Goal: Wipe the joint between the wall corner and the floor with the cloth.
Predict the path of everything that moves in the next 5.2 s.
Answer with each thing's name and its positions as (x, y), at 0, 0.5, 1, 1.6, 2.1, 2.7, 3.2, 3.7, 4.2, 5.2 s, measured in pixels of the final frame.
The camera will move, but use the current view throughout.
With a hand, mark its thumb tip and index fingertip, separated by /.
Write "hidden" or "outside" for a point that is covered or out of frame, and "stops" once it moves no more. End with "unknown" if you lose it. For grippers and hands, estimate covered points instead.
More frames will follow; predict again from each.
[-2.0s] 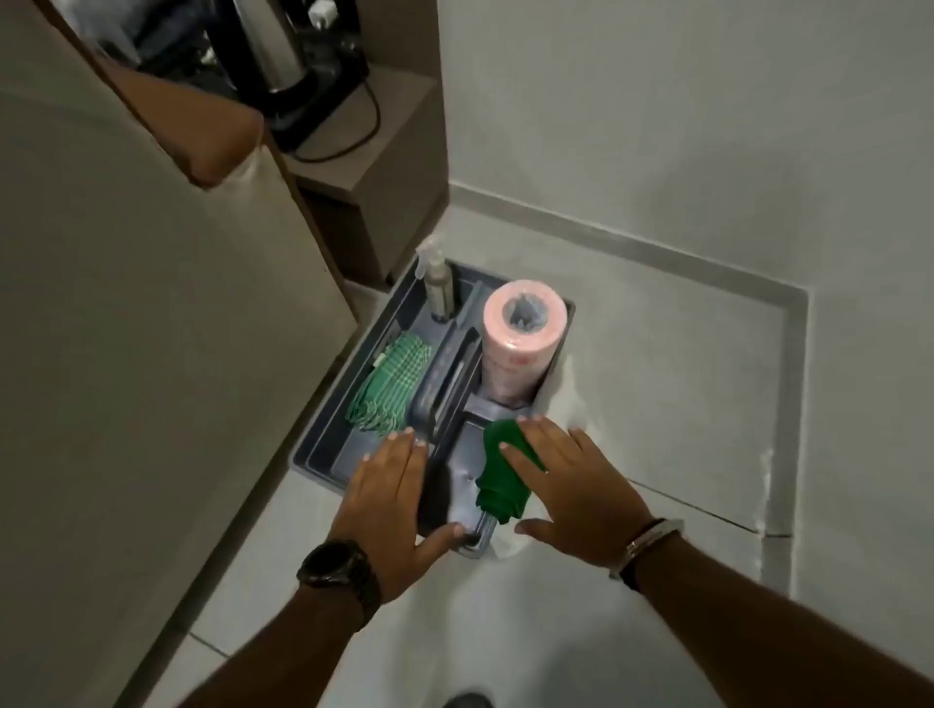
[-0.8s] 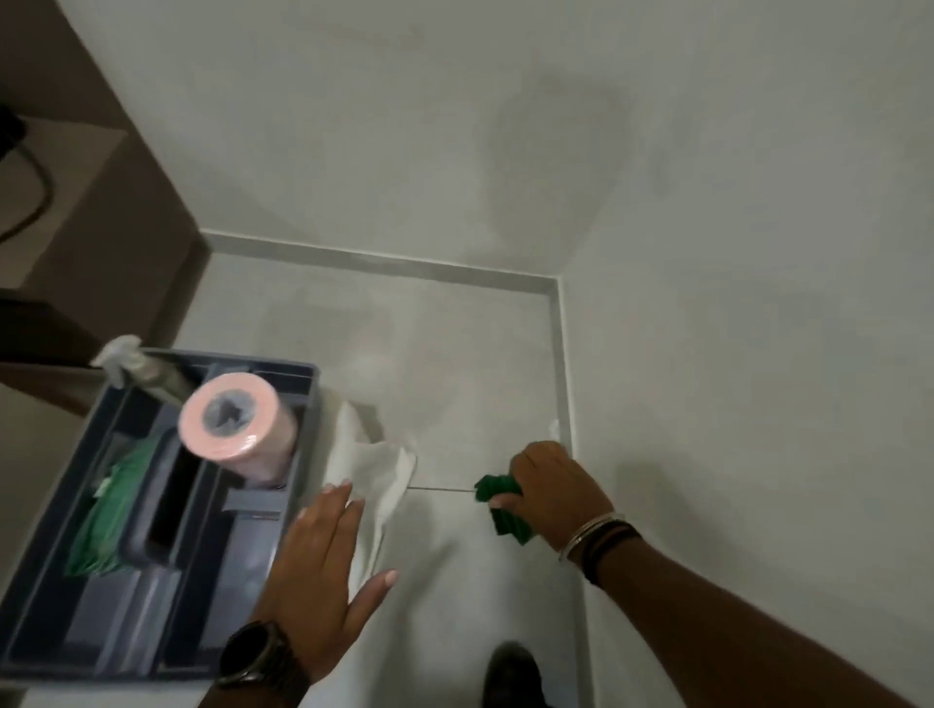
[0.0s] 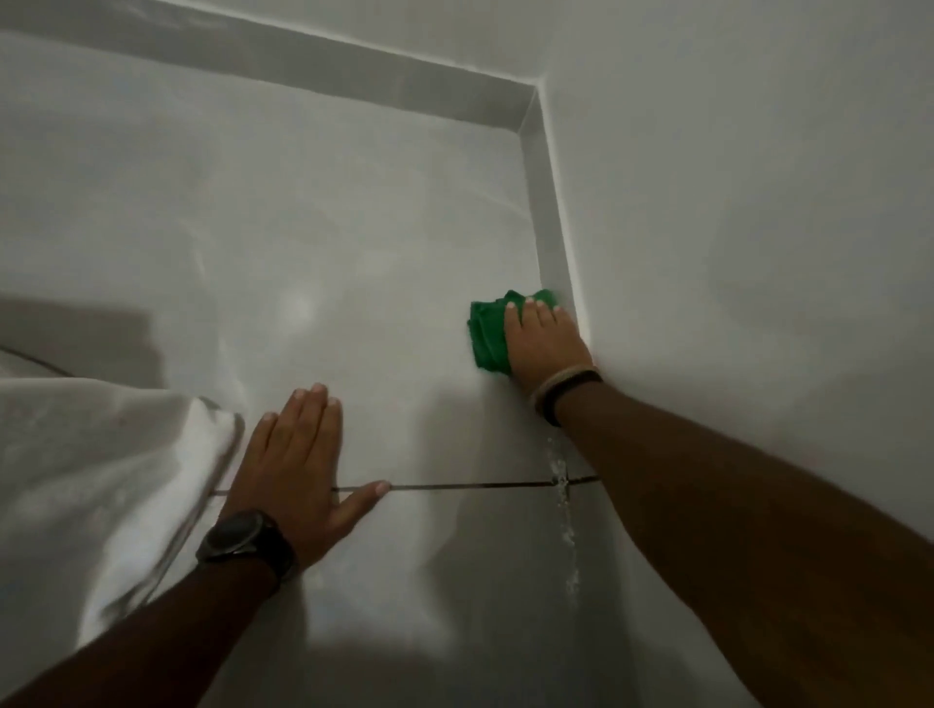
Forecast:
solid green cloth: (508, 330) (509, 348) (526, 536) (533, 631) (518, 444) (533, 597) outside (532, 539) (520, 397) outside
right hand: (520, 341)/(520, 302) (516, 375)/(528, 335) (546, 587)/(550, 521) (552, 684)/(549, 627) (522, 486)/(540, 435) (542, 660)/(552, 584) outside/(568, 704) (521, 585)/(552, 528) (522, 441)/(541, 391) outside

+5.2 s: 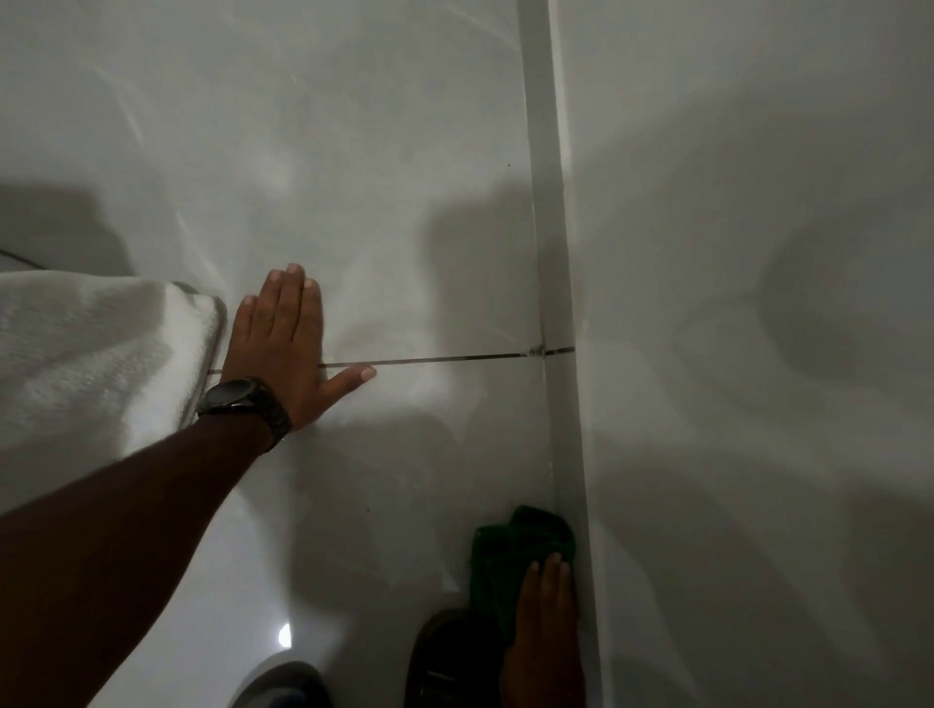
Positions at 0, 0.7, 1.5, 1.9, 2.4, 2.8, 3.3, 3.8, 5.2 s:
solid green cloth: (520, 566) (513, 516) (490, 262) (503, 457) (494, 296) (481, 182) (501, 422) (497, 450) (488, 324)
right hand: (517, 596)/(530, 574) (493, 560)/(540, 517) (511, 289)/(520, 244) (530, 496)/(531, 454) (510, 331)/(521, 288) (502, 206)/(513, 159) (512, 450)/(522, 416) (466, 492)/(524, 427) (496, 360)/(523, 310)

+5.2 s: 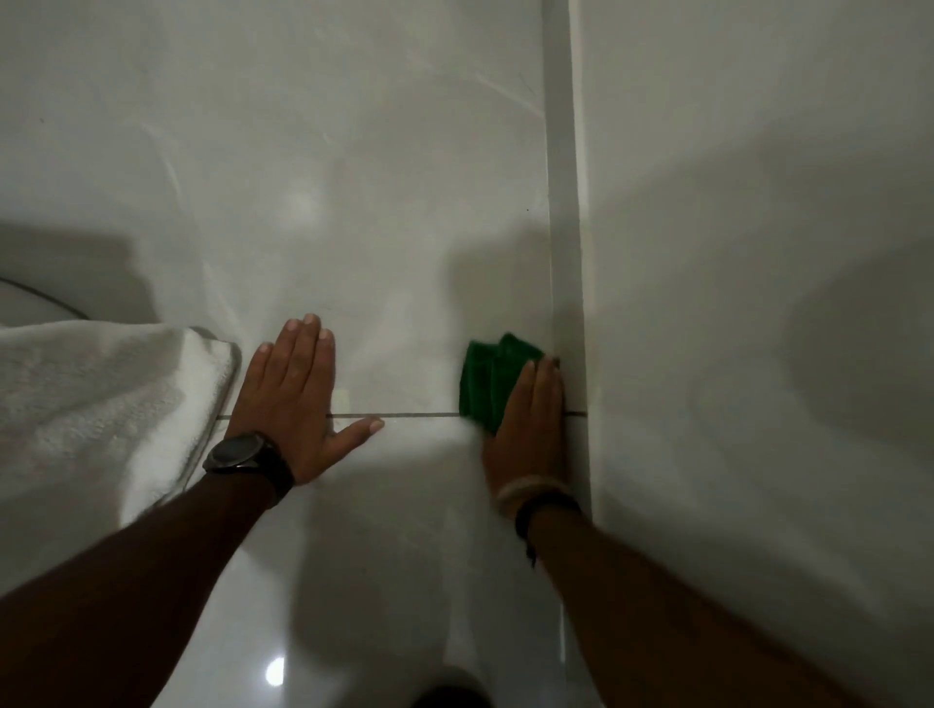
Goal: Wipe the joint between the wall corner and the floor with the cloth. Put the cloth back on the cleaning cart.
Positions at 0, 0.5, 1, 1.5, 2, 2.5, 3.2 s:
solid green cloth: (501, 381) (509, 646) (518, 598) (542, 473) hidden hidden hidden
left hand: (375, 416)/(321, 333) (378, 417)/(324, 333) (374, 422)/(320, 342) (265, 476)/(131, 281) unknown
right hand: (507, 418)/(536, 369) outside/(457, 682) unknown

